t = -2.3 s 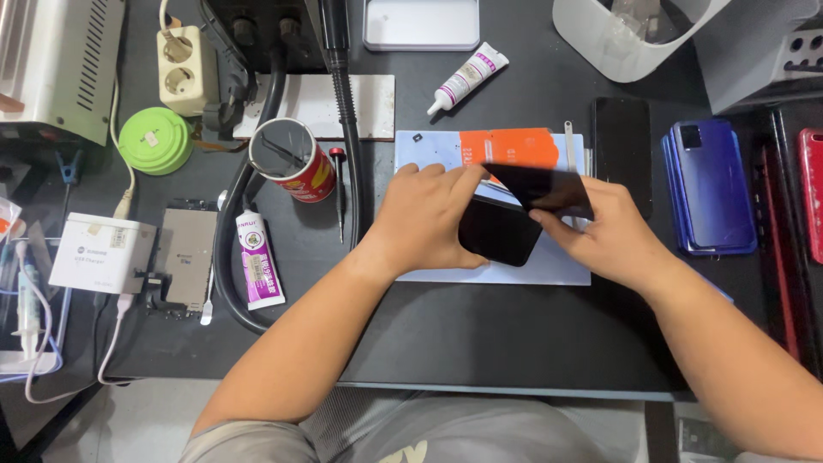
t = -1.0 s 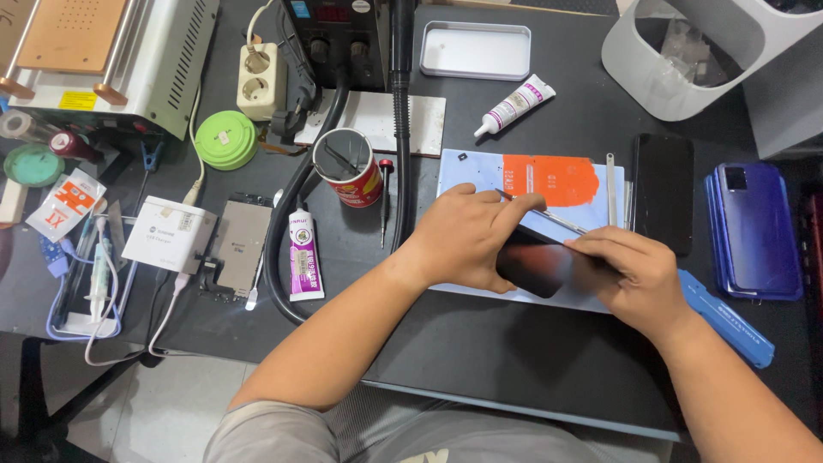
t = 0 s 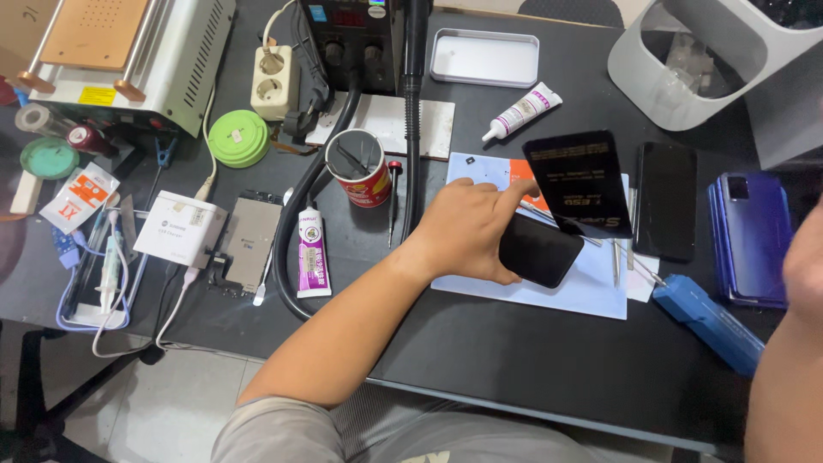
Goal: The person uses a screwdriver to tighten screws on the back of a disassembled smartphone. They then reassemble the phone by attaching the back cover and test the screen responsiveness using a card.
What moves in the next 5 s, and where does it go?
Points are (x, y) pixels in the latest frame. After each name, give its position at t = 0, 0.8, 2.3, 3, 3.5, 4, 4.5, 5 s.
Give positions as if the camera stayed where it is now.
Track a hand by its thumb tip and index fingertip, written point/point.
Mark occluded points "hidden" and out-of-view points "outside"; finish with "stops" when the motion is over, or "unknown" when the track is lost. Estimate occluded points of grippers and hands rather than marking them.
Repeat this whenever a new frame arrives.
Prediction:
black smartphone: (525, 244) (518, 250) (523, 247) (538, 191) (499, 203) (495, 199) stops
black card with gold lettering: (577, 184) (572, 225) (563, 204) (649, 164) (600, 201) (613, 226) (589, 252) (571, 285)
left hand: (516, 276)/(530, 188) (507, 279)/(518, 205) (514, 280)/(533, 186) (523, 189)/(481, 145) (532, 197)/(486, 154) (538, 197)/(486, 158) (533, 197)/(479, 161) (533, 199)/(479, 166)
right hand: (710, 257)/(800, 133) (561, 263)/(574, 212) (555, 267)/(555, 227) (571, 241)/(582, 217) (548, 258)/(555, 240) (541, 250)/(546, 251) (542, 246)/(544, 243) (542, 246)/(547, 241)

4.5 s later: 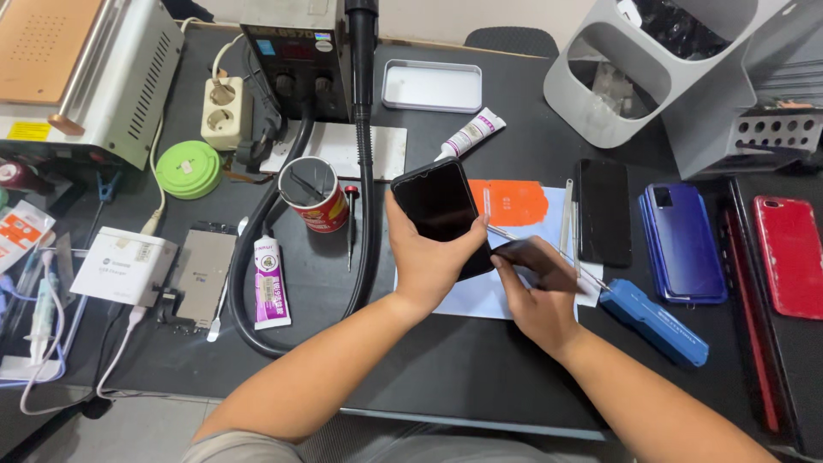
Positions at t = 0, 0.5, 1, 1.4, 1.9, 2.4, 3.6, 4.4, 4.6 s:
black smartphone: (445, 219) (442, 222) (441, 226) (440, 227) (440, 225) (437, 226) (461, 245) (474, 252) (479, 250)
black card with gold lettering: (540, 264) (525, 297) (526, 276) (542, 314) (528, 281) (485, 333) (559, 276) (590, 249) (582, 261)
left hand: (483, 216)/(430, 185) (483, 219)/(431, 190) (483, 221)/(430, 191) (480, 220)/(429, 190) (482, 223)/(431, 193) (480, 224)/(430, 193) (483, 237)/(450, 215) (496, 239)/(470, 219) (511, 257)/(477, 217)
right hand: (497, 261)/(499, 258) (497, 262)/(500, 256) (497, 262)/(501, 260) (495, 264)/(503, 261) (496, 264)/(503, 260) (495, 277)/(500, 261) (502, 260)/(509, 252) (511, 251)/(514, 247) (515, 251)/(519, 250)

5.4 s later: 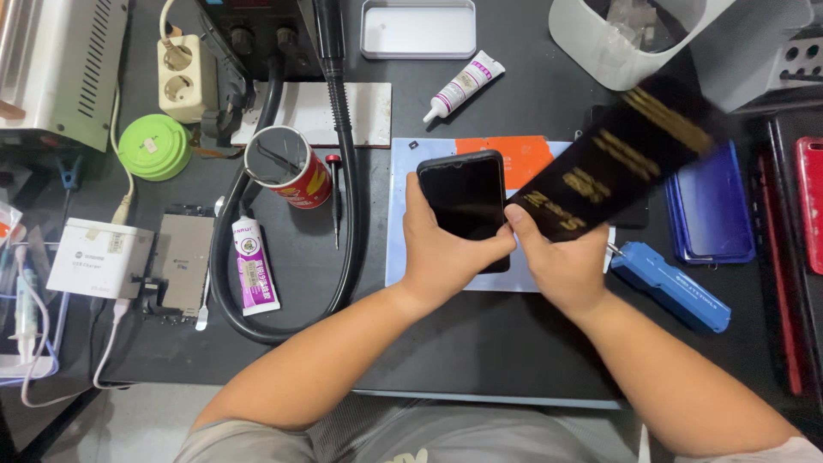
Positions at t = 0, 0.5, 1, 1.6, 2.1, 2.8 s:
black smartphone: (465, 212) (466, 214) (465, 215) (470, 218) (469, 216) (480, 224)
black card with gold lettering: (615, 159) (615, 183) (615, 147) (617, 224) (604, 158) (640, 199)
right hand: (512, 212)/(518, 213) (508, 213)/(513, 214) (515, 213)/(517, 212) (514, 212)/(522, 213) (515, 211)/(524, 208) (524, 195)/(535, 203)

